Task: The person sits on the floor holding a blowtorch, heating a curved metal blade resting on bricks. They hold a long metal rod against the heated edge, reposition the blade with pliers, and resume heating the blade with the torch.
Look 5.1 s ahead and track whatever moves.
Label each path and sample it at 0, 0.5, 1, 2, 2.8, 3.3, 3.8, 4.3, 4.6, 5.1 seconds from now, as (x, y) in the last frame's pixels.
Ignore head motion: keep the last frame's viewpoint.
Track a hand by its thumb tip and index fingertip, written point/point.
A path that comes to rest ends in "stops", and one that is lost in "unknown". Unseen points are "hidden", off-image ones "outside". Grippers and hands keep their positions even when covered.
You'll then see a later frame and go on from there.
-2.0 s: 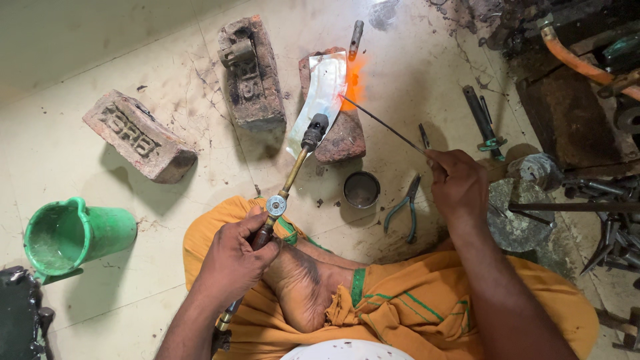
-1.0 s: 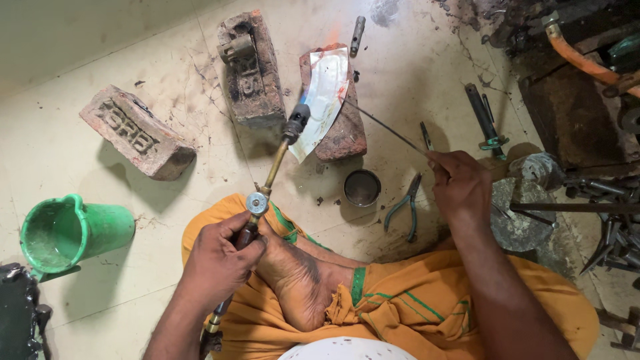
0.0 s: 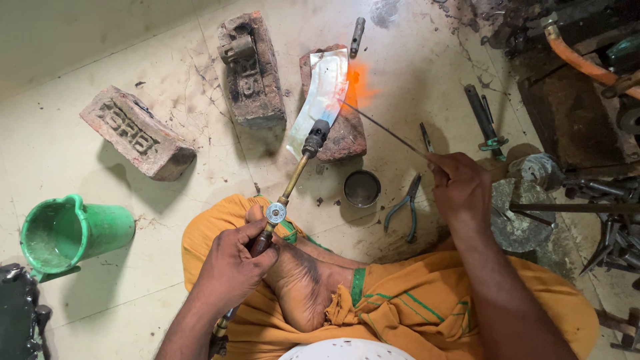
brass blowtorch: (281, 204) (280, 203) (280, 203) (259, 194) (273, 198) (270, 196) (284, 207) stops
left hand: (273, 250)/(272, 238) (274, 249)/(273, 227) (273, 249)/(271, 232) (261, 242)/(264, 233) (268, 245)/(260, 218) (266, 244)/(262, 219) (274, 253)/(273, 234) (276, 251)/(274, 230) stops

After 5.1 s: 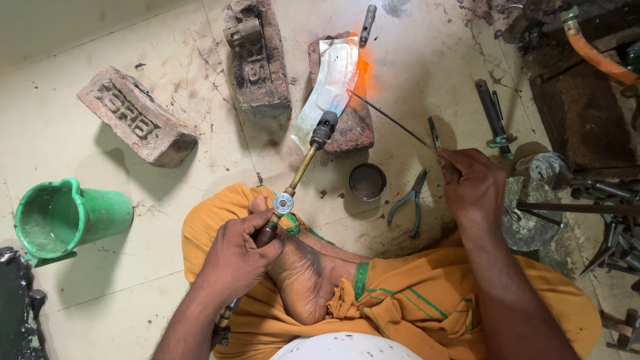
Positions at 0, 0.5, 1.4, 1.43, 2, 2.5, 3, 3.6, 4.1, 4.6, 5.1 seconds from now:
brass blowtorch: (288, 194) (288, 195) (288, 193) (288, 193) (287, 194) (286, 193) (281, 190) (250, 184) (231, 194) (264, 216) (273, 244)
long thin metal rod: (402, 126) (403, 127) (405, 125) (405, 125) (400, 126) (406, 123) (405, 117) (407, 114) (439, 117) (427, 131) (409, 142)
left hand: (277, 242)/(273, 217) (277, 241)/(273, 218) (276, 240)/(274, 215) (277, 240)/(274, 215) (277, 240)/(275, 217) (277, 239)/(273, 211) (273, 237)/(269, 212) (256, 232)/(260, 225) (247, 237)/(244, 236) (279, 255)/(277, 213) (301, 272)/(309, 245)
right hand: (449, 162)/(443, 147) (452, 163)/(444, 147) (453, 159)/(444, 146) (452, 159)/(444, 146) (450, 159)/(442, 145) (451, 156)/(444, 144) (455, 153)/(446, 140) (453, 149)/(447, 136) (467, 155)/(465, 140) (434, 159)/(440, 138) (289, 271)/(269, 247)

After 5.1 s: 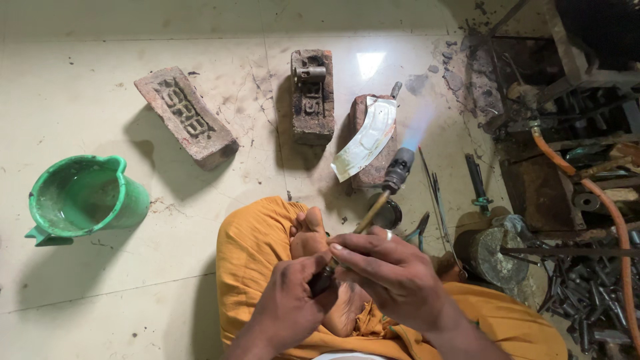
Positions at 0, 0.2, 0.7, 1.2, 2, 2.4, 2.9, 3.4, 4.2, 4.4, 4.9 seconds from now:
brass blowtorch: (348, 243) (321, 211) (253, 158) (252, 155) stops
curved silver metal blade: (372, 139) (372, 139) (372, 139) (372, 139) (372, 139) (372, 139) (371, 140) (377, 142) (382, 149) stops
teal-handled pliers: (419, 231) (419, 231) (419, 231) (416, 236) (363, 226) (354, 201) (359, 199) (414, 204) (462, 213) (393, 234) (376, 202)
left hand: (336, 284)/(342, 260) (313, 258)/(311, 243) (253, 182)/(247, 166) (255, 176)/(243, 172) (259, 222)/(238, 195) (262, 222)/(245, 198) stops
right hand: (343, 275)/(337, 248) (312, 245)/(306, 219) (409, 255)/(421, 235) (391, 247)/(409, 253) (366, 235)/(366, 246) (355, 208)/(363, 217) (356, 203)/(364, 211) (414, 213)/(417, 210) (464, 221)/(456, 230) (409, 231)/(399, 239) (381, 204)/(372, 210)

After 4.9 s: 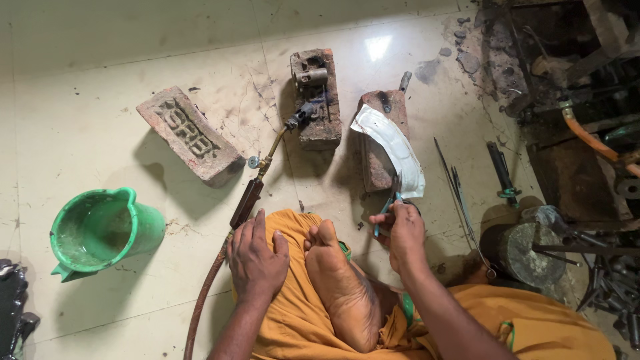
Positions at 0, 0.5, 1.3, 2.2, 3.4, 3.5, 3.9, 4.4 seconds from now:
curved silver metal blade: (395, 146) (403, 141) (396, 140) (396, 140) (396, 140) (396, 140) (395, 135) (411, 152)
teal-handled pliers: (393, 202) (444, 188) (440, 183) (431, 208) (420, 207) stops
steel tweezers: (461, 196) (461, 196) (461, 196) (461, 196) (408, 186) (401, 184) (401, 187) (410, 202)
right hand: (399, 202)/(390, 209) (450, 185)/(441, 192) (446, 180)/(435, 188) (431, 213)/(438, 214) (422, 192)/(419, 187) (415, 191)/(412, 187) (406, 188)/(406, 186) (409, 198)/(409, 198)

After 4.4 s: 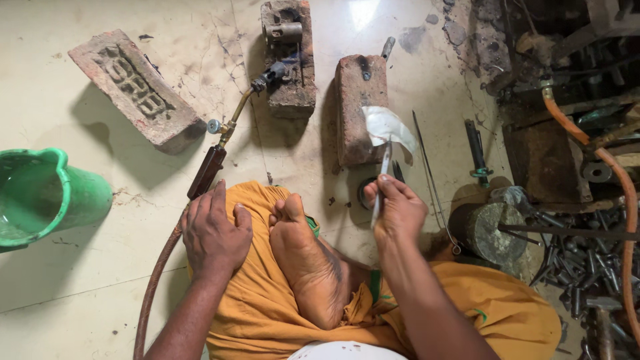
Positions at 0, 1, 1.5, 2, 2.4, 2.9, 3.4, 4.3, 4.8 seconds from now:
steel tweezers: (383, 176) (403, 174) (396, 169) (385, 143) (388, 141) (389, 145) (404, 150) (390, 200) (387, 199)
right hand: (383, 174)/(383, 175) (414, 188)/(416, 179) (410, 184)/(413, 175) (410, 162)/(406, 154) (416, 161)/(415, 152) (407, 161)/(407, 151) (422, 171)/(425, 161) (404, 209)/(398, 203) (402, 209)/(395, 203)

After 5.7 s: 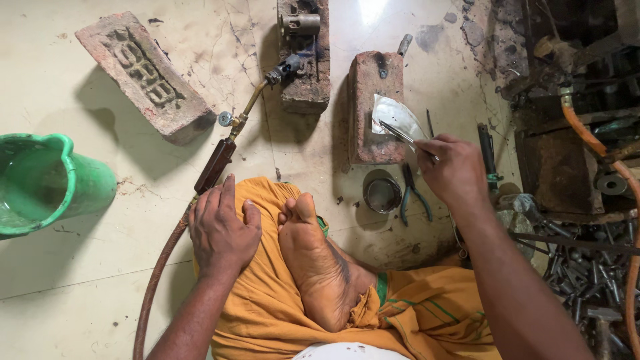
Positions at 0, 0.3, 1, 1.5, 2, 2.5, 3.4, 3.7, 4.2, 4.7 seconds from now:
steel tweezers: (407, 139) (401, 137) (404, 138) (431, 177) (414, 189) (413, 204) (392, 204) (405, 204) (390, 213) (395, 206)
right hand: (421, 151)/(419, 142) (416, 149)/(412, 139) (418, 150)/(417, 140) (446, 194)/(447, 184) (429, 202)/(429, 192) (425, 221)/(423, 212) (399, 212)/(396, 205) (417, 218)/(417, 208) (405, 224)/(400, 222) (406, 216)/(404, 208)

